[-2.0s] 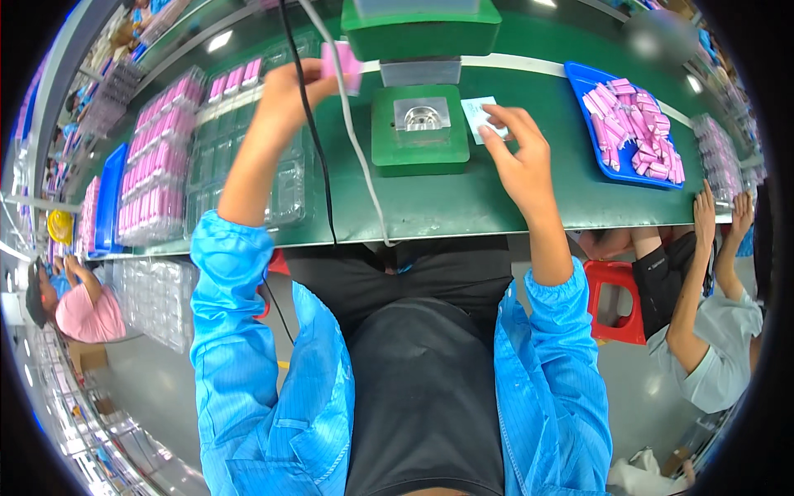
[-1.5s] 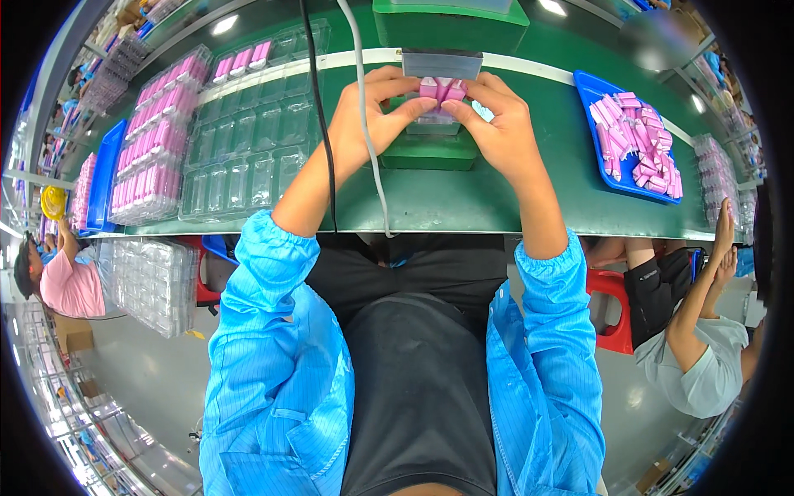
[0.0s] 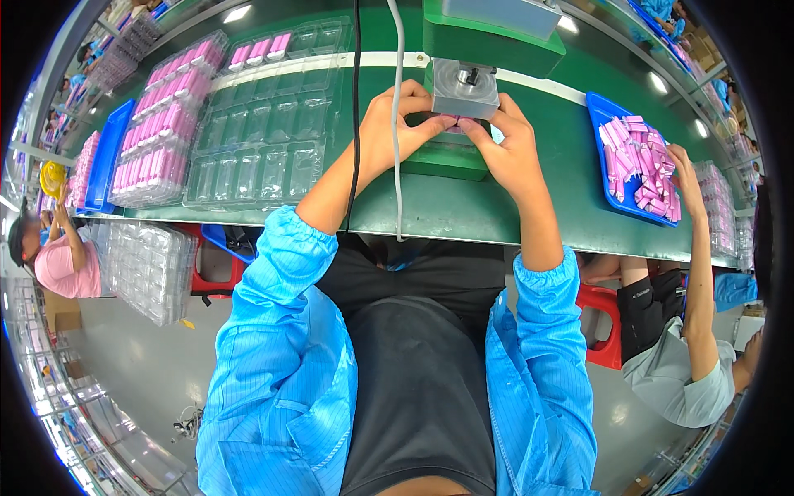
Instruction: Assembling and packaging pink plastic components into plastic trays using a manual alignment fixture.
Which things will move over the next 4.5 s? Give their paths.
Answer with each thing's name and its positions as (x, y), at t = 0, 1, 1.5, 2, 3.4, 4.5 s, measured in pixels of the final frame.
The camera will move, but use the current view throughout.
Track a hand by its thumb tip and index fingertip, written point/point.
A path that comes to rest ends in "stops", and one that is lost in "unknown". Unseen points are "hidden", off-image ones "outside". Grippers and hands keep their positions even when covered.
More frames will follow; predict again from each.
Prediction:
bunch of pink plastic components: (454, 123) (615, 119) hidden hidden hidden hidden
bunch of pink plastic components: (279, 46) (267, 46) (262, 46) (284, 41) (459, 106) (457, 122)
left hand: (447, 124)/(445, 110) (305, 31)/(295, 25) (274, 51)/(273, 47) (294, 43)/(276, 44) (449, 113)/(446, 98) (451, 122)/(448, 107)
right hand: (463, 125)/(465, 110) (614, 126)/(619, 126) (514, 169)/(522, 150) (526, 169)/(530, 151) (471, 113)/(474, 97) (466, 125)/(470, 111)

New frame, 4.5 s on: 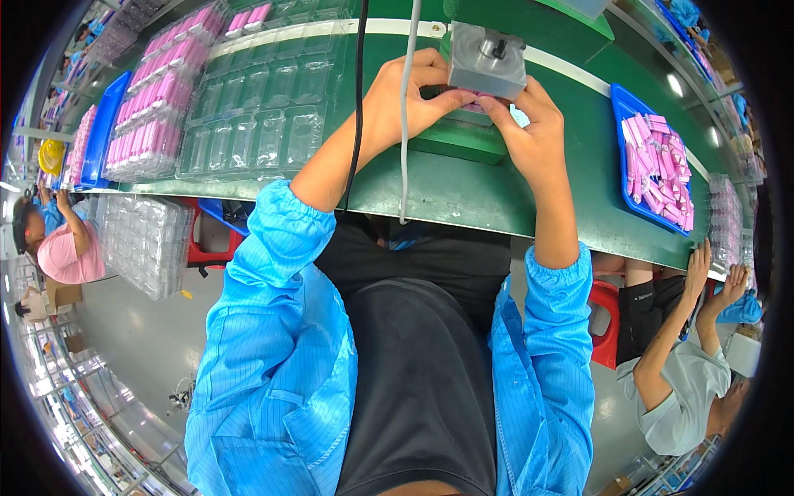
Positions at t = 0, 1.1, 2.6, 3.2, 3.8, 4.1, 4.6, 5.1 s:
bunch of pink plastic components: (476, 99) (596, 96) hidden hidden hidden hidden hidden hidden
bunch of pink plastic components: (258, 16) (258, 16) (473, 76) (478, 81) (481, 81) (480, 83) (476, 102) (477, 90)
left hand: (467, 99)/(465, 82) (377, 23)/(371, 5) (471, 92)/(463, 68) (461, 92)/(461, 68) (463, 95)/(462, 73) (463, 96)/(461, 79) stops
right hand: (483, 103)/(488, 88) (600, 105)/(607, 98) (499, 101)/(504, 80) (489, 93)/(495, 77) (487, 97)/(491, 79) stops

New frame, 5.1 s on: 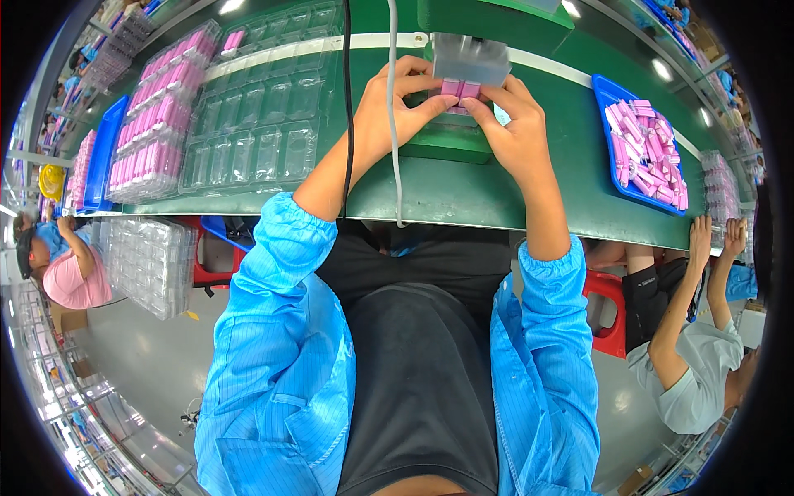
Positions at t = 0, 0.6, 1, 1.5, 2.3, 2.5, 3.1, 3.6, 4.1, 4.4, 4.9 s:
bunch of pink plastic components: (460, 93) (528, 83) hidden hidden hidden hidden hidden hidden hidden hidden hidden
bunch of pink plastic components: (232, 41) (232, 41) (232, 41) (244, 34) (461, 82) (464, 82) (461, 89) (456, 101) (460, 94) (457, 95) (474, 90)
left hand: (450, 105)/(445, 86) (411, 61)/(403, 45) (220, 46)/(215, 43) (233, 48)/(226, 40) (461, 101)/(451, 74) (453, 98)/(445, 73) (444, 102)/(440, 84) (445, 103)/(439, 86) (447, 105)/(442, 87) (448, 105)/(441, 86) (305, 110)/(304, 89)
right hand: (467, 104)/(472, 87) (523, 91)/(531, 80) (620, 133)/(638, 123) (565, 156)/(576, 139) (472, 96)/(473, 77) (468, 87)/(471, 72) (467, 100)/(473, 87) (464, 102)/(470, 92) (465, 104)/(471, 94) (464, 104)/(470, 92) (452, 98)/(459, 79)

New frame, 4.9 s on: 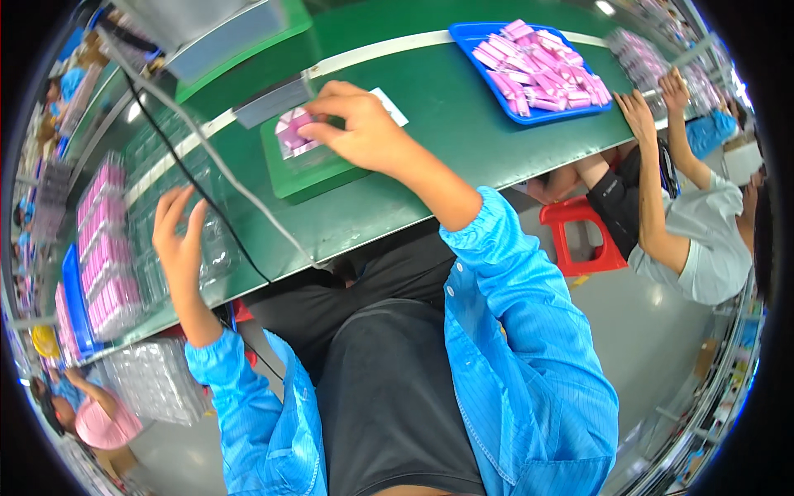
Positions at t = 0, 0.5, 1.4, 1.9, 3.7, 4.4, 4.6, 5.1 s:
bunch of pink plastic components: (295, 129) (307, 111) hidden hidden hidden hidden hidden hidden
empty clear plastic tray: (176, 217) (176, 217) (88, 427) (155, 437) hidden hidden hidden hidden
stack of clear trays filled with pink components: (108, 248) (108, 248) (108, 248) (108, 248) (124, 237) (142, 219) stops
bunch of pink plastic components: hidden hidden hidden hidden hidden (181, 216) (174, 225) (218, 142)
left hand: (202, 207)/(193, 189) (208, 255)/(197, 235) unknown
right hand: (305, 135)/(306, 114) (303, 127)/(301, 107) (454, 106)/(451, 87) (456, 99)/(456, 83) outside (368, 324)/(337, 299) (370, 250)/(338, 220) (385, 141)/(369, 122)

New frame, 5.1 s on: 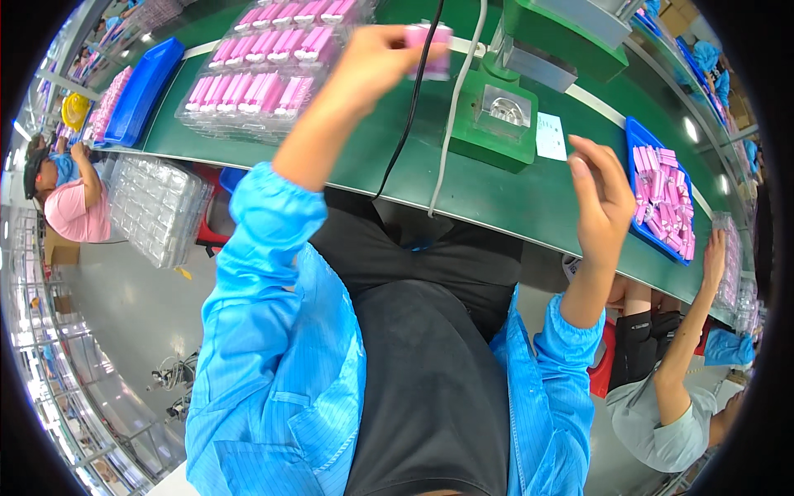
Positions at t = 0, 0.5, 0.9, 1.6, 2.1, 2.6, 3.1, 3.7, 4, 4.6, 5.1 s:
bunch of pink plastic components: (428, 51) (513, 97) (520, 98) (512, 105) (509, 110) (517, 98) (656, 167) hidden hidden hidden hidden
bunch of pink plastic components: hidden hidden hidden hidden hidden hidden hidden (254, 42) (428, 58) (505, 97) (512, 102)
left hand: (434, 50)/(428, 47) (517, 110)/(509, 89) (513, 111)/(508, 93) (502, 112)/(500, 100) (500, 112)/(502, 100) (497, 102)/(493, 79) (244, 90)/(230, 79) (266, 55)/(246, 59) (442, 69)/(437, 65) (506, 112)/(505, 88) (503, 111)/(500, 97)
right hand: (572, 165)/(571, 143) (543, 115)/(545, 96) (521, 112)/(525, 94) (515, 117)/(519, 104) (513, 119)/(518, 106) (527, 107)/(533, 100) (643, 154)/(668, 148) (571, 155)/(585, 132) (543, 124)/(555, 100) (516, 106)/(518, 86) (514, 115)/(521, 101)

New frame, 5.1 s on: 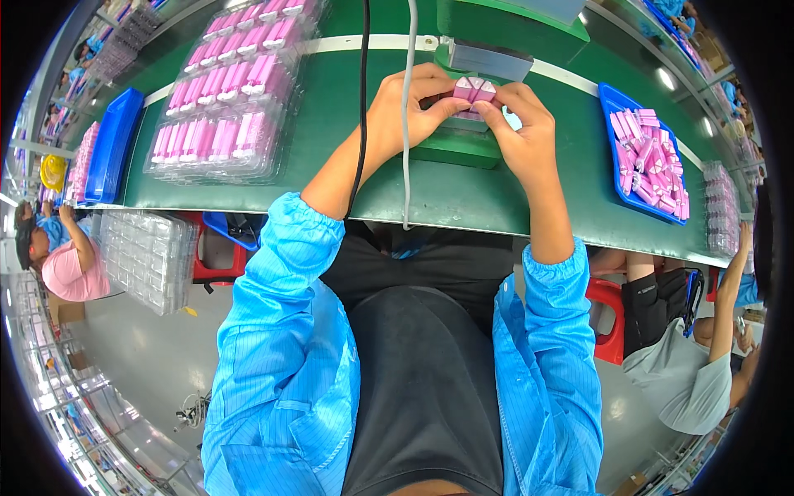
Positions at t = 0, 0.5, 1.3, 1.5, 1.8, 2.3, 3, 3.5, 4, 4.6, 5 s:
bunch of pink plastic components: (474, 94) (472, 97) (471, 94) (469, 106) (473, 94) (456, 95) (634, 97) hidden hidden hidden hidden
bunch of pink plastic components: hidden hidden hidden hidden hidden hidden hidden (189, 126) (204, 85) (467, 88) (475, 92)
left hand: (466, 106)/(461, 91) (462, 106)/(460, 90) (458, 107)/(458, 95) (460, 109)/(454, 93) (454, 110)/(453, 91) (270, 71)/(273, 54) (186, 138)/(181, 134) (200, 132)/(182, 119) (214, 94)/(203, 95) (472, 96)/(462, 79) (465, 105)/(458, 89)
right hand: (479, 108)/(484, 91) (475, 110)/(479, 94) (473, 110)/(477, 94) (474, 111)/(477, 95) (475, 110)/(478, 93) (445, 108)/(456, 82) (626, 93)/(635, 99) (588, 123)/(596, 107) (544, 118)/(545, 101) (514, 106)/(515, 84) (482, 108)/(485, 87)

